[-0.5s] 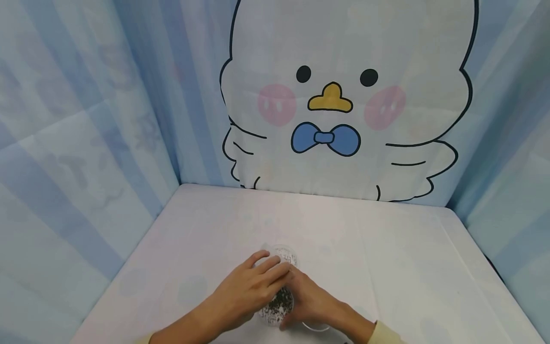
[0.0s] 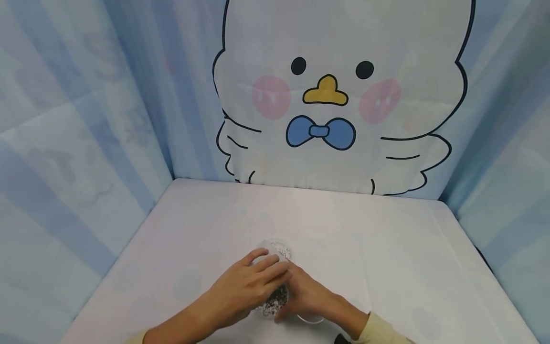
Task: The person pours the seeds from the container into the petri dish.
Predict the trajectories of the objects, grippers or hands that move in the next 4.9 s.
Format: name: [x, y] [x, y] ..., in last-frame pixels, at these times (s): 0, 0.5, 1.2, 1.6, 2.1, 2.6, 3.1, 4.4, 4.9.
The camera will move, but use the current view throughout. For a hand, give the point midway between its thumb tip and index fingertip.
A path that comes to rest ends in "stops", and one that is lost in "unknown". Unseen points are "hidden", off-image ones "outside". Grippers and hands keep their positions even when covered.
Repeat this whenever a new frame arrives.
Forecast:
clear plastic seed container: [266, 269] [267, 269] [263, 264] [250, 238] [247, 223] stops
clear petri dish lid: [310, 303] [310, 303] [310, 303] [310, 303] [310, 299] [310, 298] [313, 295] [278, 284] [264, 293]
left hand: [278, 281] [279, 281] [266, 266] [251, 233] [244, 215] [245, 217] [270, 285] [260, 286] [234, 270]
right hand: [272, 290] [272, 290] [271, 294] [271, 291] [304, 289] [312, 296] [315, 292] [275, 283] [263, 302]

